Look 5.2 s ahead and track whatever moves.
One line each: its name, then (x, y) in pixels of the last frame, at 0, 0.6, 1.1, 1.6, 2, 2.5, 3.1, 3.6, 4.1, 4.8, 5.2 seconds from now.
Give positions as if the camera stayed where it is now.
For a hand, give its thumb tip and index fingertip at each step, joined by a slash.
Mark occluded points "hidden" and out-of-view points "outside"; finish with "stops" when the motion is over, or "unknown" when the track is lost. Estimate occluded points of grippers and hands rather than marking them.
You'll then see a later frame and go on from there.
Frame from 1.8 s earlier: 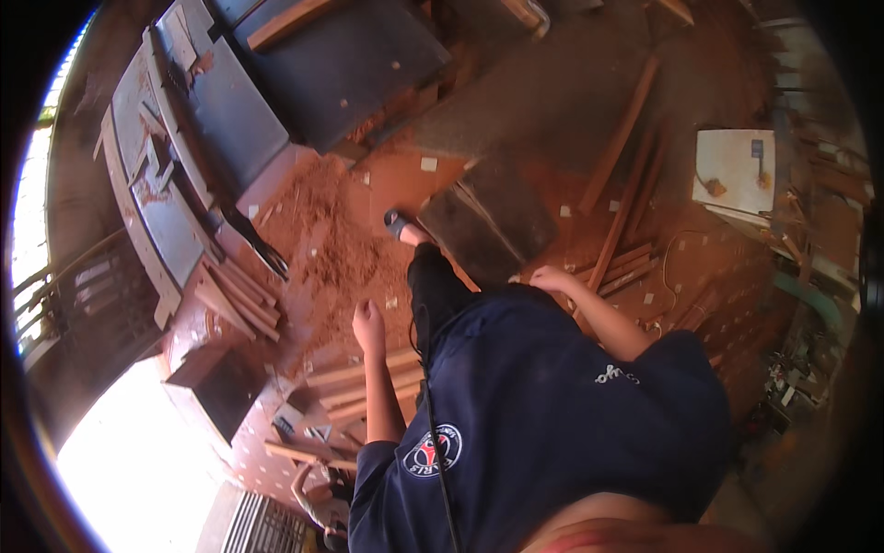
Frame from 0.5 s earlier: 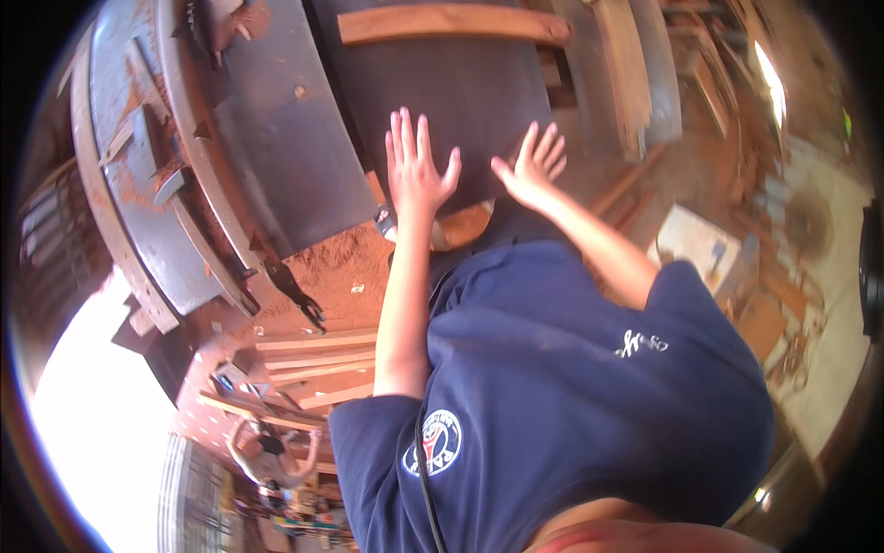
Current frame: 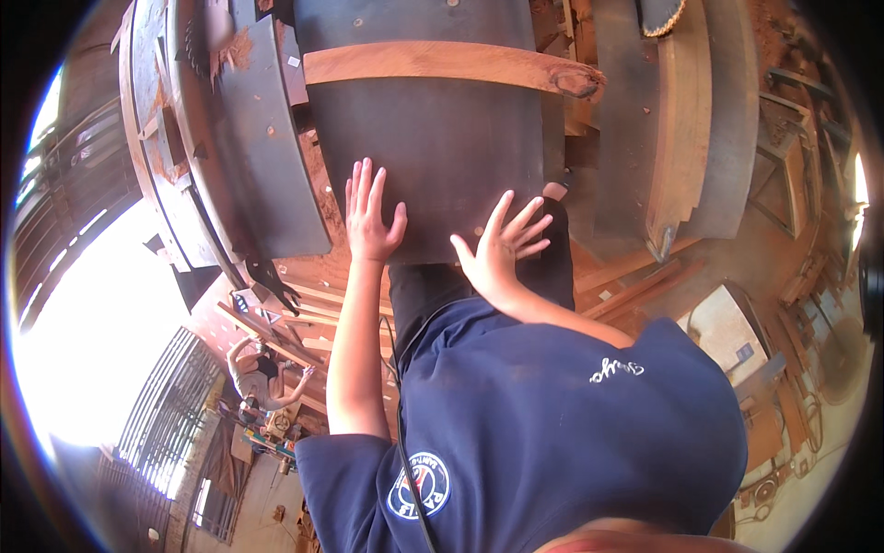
reddish-brown wooden block with a knot at one end: (456, 59) (458, 75) hidden hidden hidden outside (513, 145) (503, 101) (492, 59) (468, 134) (455, 53)
left hand: (397, 204)/(380, 166) (395, 196)/(381, 163) (389, 182)/(375, 155) (373, 163)/(359, 140) (373, 164)/(361, 141) (387, 198)/(381, 189) (428, 192)/(405, 195) (433, 188)/(405, 191) (430, 185)/(401, 182) (342, 222)/(358, 204) (323, 212)/(321, 197)
right hand: (454, 237)/(507, 192) (445, 83)/(463, 27) (454, 43)/(461, 11) unknown

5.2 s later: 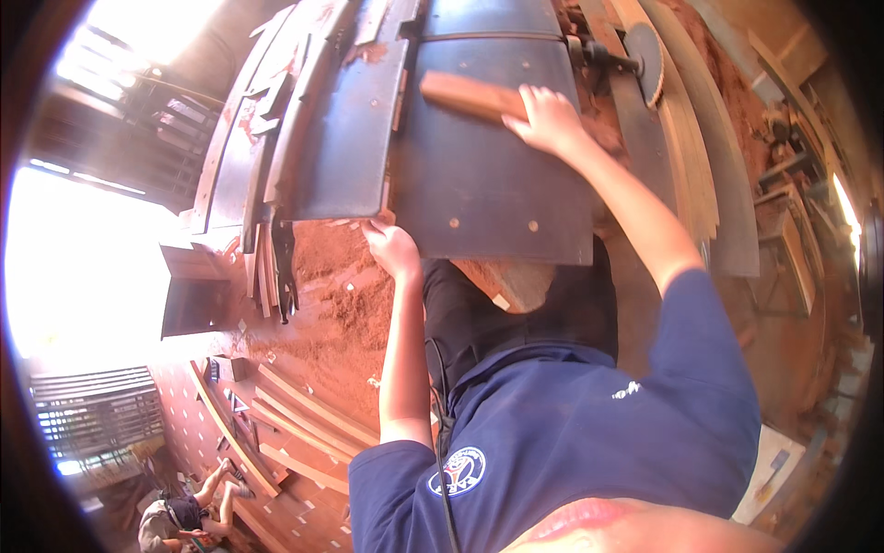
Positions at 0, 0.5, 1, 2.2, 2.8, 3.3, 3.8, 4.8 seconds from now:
reddish-brown wooden block with a knot at one end: (525, 108) (535, 86) (543, 171) (526, 57) (532, 137) (524, 69) (536, 125) (549, 100)
left hand: (372, 216)/(372, 214) (378, 215)/(384, 216) (385, 219)/(391, 216) (394, 205)/(399, 209) (393, 204)/(397, 208) (378, 201)/(387, 207) (377, 204)/(389, 212) (354, 225)/(371, 223)
right hand: (509, 120)/(527, 93) (520, 101)/(544, 84) (544, 186)/(560, 156) (519, 77)/(536, 57) (542, 153)/(560, 124) (525, 81)/(538, 58) (549, 136)/(551, 109) (535, 118)/(556, 92)

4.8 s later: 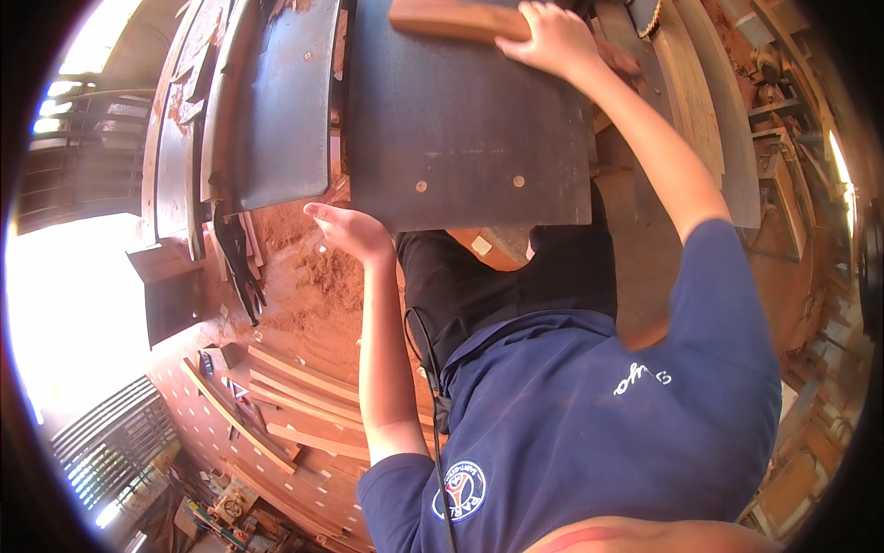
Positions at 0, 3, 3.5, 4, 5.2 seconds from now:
reddish-brown wooden block with a knot at one end: (517, 26) (533, 131) (533, 131) (533, 131) (488, 102)

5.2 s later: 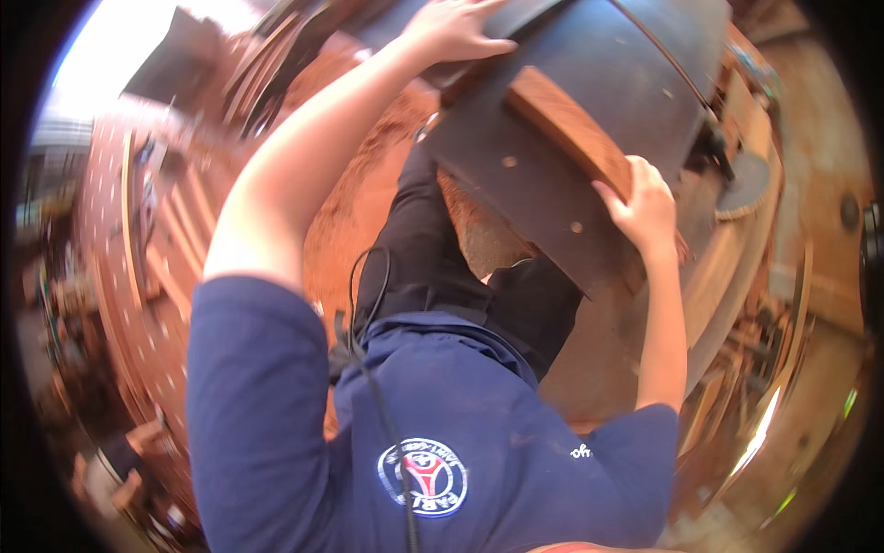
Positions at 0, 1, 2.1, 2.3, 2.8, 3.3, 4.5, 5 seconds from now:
reddish-brown wooden block with a knot at one end: (602, 155) (625, 155) (629, 144) (630, 143) (627, 115) (583, 185) (608, 163) (635, 113)
left hand: (499, 41)/outside (480, 36)/outside (461, 11)/outside (462, 13)/outside (472, 11)/outside (473, 14)/outside (481, 18)/outside (480, 19)/outside
right hand: (595, 177)/(623, 152) (605, 161)/(638, 148) (639, 95)/(666, 93) (616, 150)/(646, 137) (613, 129)/(638, 109) (571, 208)/(600, 178) (592, 185)/(617, 138) (607, 116)/(623, 83)

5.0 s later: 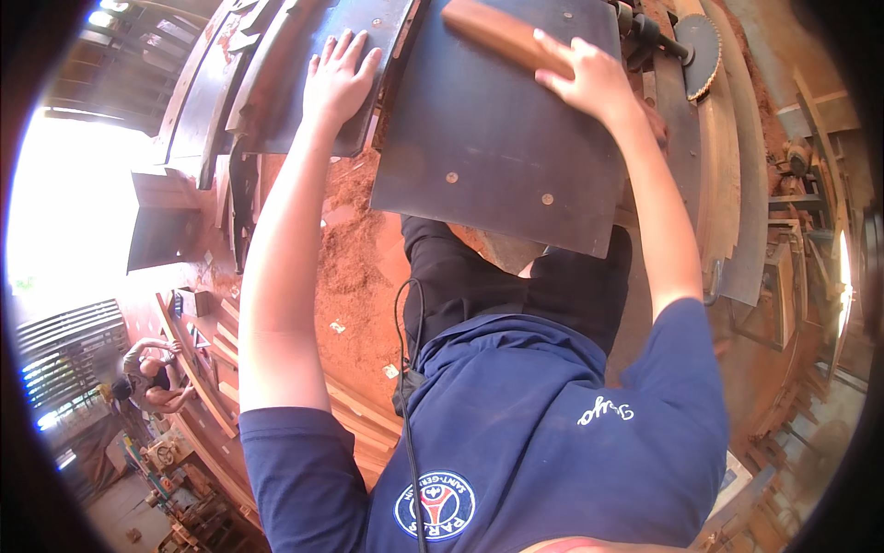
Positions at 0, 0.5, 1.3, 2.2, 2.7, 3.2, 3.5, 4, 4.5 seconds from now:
reddish-brown wooden block with a knot at one end: (555, 58) (553, 89) (547, 161) (544, 172) (573, 49) (562, 83) (579, 48) (561, 156) (549, 34)
left hand: (376, 57)/(359, 32) (379, 52)/(343, 31) (363, 58)/(356, 56) (369, 55)/(344, 34) (367, 47)/(338, 32) (364, 47)/(336, 37) (361, 51)/(355, 71) stops
right hand: (538, 75)/(534, 35) (551, 111)/(543, 64) (547, 184)/(537, 131) (555, 198)/(539, 142) (561, 58)/(565, 23) (562, 103)/(559, 61) (567, 61)/(571, 28) (561, 176)/(553, 125) (532, 44)/(531, 12)

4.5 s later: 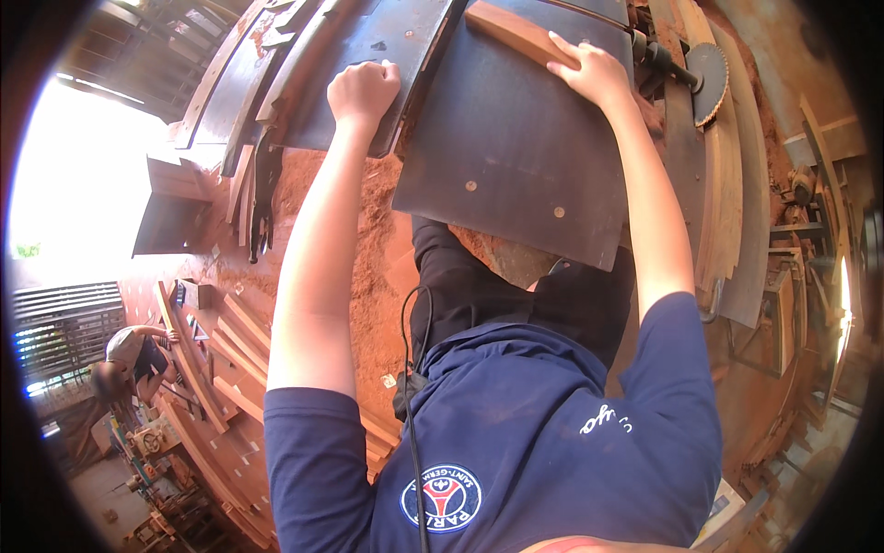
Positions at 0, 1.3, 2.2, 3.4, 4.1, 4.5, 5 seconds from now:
reddish-brown wooden block with a knot at one end: (566, 58) (558, 198) (550, 168) (580, 106) (568, 225) (563, 126) (551, 230)
left hand: (386, 63)/(376, 82) (389, 68)/(377, 89) (389, 63)/(378, 82) (389, 57)/(380, 73) (455, 116)/(446, 118) (531, 138)/(527, 95) (520, 244)/(520, 194)
right hand: (550, 67)/(550, 36) (567, 221)/(553, 174) (550, 187)/(543, 142) (572, 126)/(578, 85) (558, 241)/(580, 206) (553, 142)/(570, 111) (555, 249)/(586, 209)

